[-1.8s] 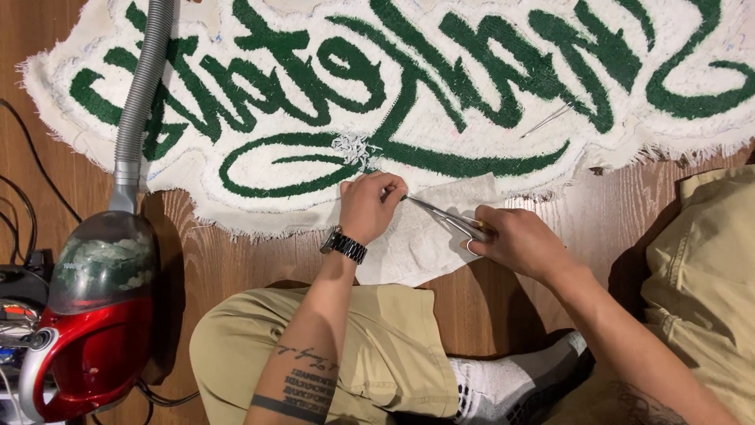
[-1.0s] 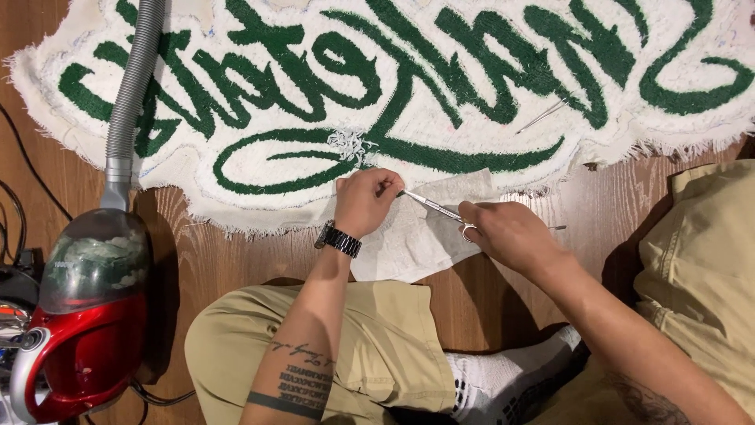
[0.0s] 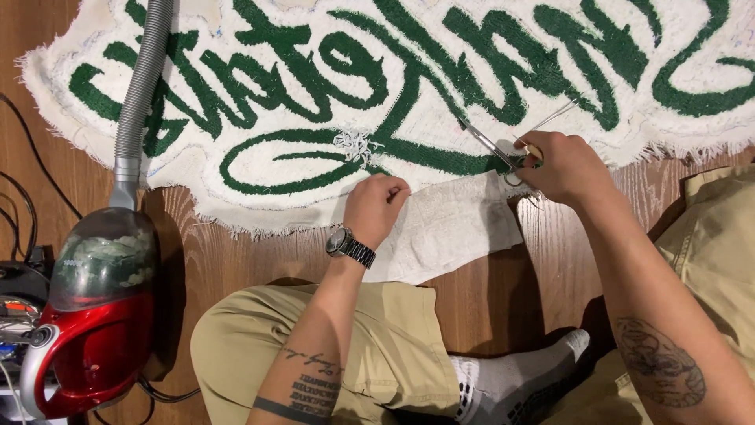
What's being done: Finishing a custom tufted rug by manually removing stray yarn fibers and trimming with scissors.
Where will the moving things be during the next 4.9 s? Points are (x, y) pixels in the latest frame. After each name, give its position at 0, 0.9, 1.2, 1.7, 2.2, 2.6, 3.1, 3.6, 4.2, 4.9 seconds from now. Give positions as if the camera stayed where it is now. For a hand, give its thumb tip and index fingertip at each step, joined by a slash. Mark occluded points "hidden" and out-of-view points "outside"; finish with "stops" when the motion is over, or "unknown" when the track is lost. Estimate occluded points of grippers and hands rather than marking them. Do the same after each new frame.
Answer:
small yellow-handled needle pick: (531, 150) (468, 186) (467, 187) (453, 192) (475, 189) (486, 192) (475, 197) (457, 210) (422, 208) hidden
left hand: (405, 194)/(405, 193) (404, 192)/(406, 192) (398, 182)/(398, 186) (397, 192)/(405, 184) (401, 185)/(402, 188) (358, 152)/(364, 152) (338, 150)/(344, 140) (413, 211)/(403, 201) (406, 214)/(397, 217) (409, 202)/(406, 183)
right hand: (523, 175)/(522, 152) (463, 204)/(462, 194) (459, 203)/(459, 188) (446, 203)/(447, 192) (462, 199)/(464, 188) (472, 199)/(473, 188) (462, 206)/(463, 195) (443, 225)/(452, 215) (428, 201)/(421, 217) (420, 204)/(417, 205)

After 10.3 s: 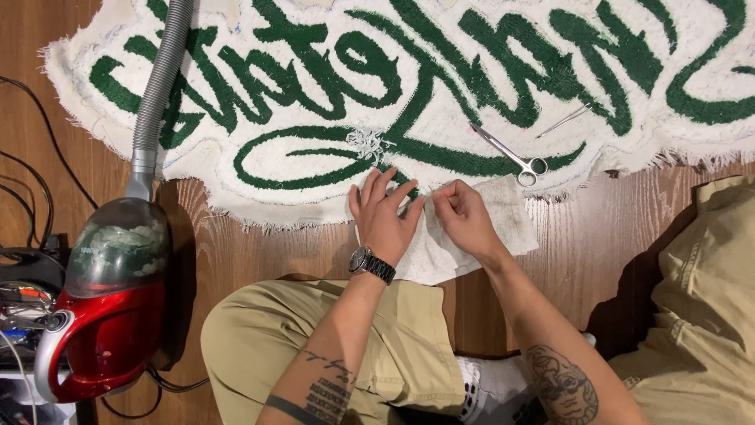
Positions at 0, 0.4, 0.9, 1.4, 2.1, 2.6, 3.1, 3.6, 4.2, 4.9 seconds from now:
left hand: (422, 197)/(415, 182) (421, 191)/(419, 191) (416, 184)/(414, 188) (419, 191)/(417, 193) (392, 175)/(394, 176) (408, 185)/(412, 173) (412, 195)/(416, 179) stops

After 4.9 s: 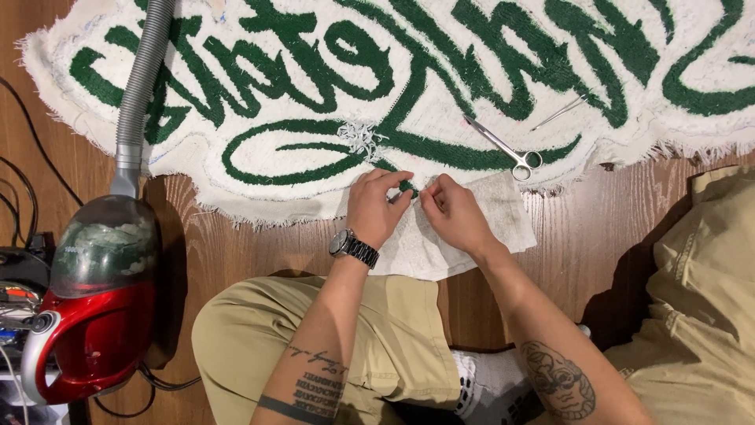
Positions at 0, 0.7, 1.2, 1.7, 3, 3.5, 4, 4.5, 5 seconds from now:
left hand: (408, 194)/(411, 176) (408, 194)/(411, 175) (407, 193)/(410, 176) (408, 194)/(411, 176) (412, 193)/(413, 187) (411, 185)/(409, 191) (407, 180)/(408, 182) (416, 191)/(417, 184) (356, 147)/(361, 147)

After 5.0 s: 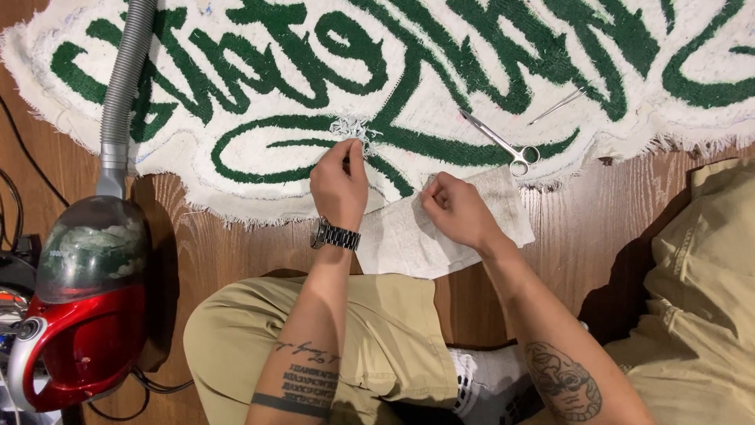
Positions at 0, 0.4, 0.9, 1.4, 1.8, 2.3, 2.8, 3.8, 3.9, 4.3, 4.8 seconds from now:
left hand: (351, 143)/(356, 144) (410, 195)/(409, 170) (414, 195)/(411, 169) (415, 196)/(413, 167) (413, 194)/(407, 170) (412, 190)/(409, 181) (414, 187)/(414, 190) (411, 191)/(408, 169) stops

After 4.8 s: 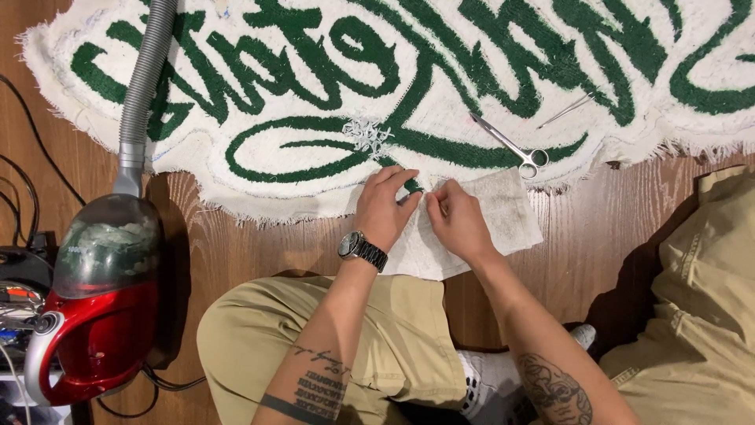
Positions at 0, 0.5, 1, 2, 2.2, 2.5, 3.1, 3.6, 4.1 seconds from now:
left hand: (418, 195)/(415, 172) (418, 196)/(416, 172) (417, 194)/(415, 173) (416, 188)/(414, 193) (400, 176)/(399, 179) (380, 163)/(387, 148) (419, 198)/(416, 174) stops

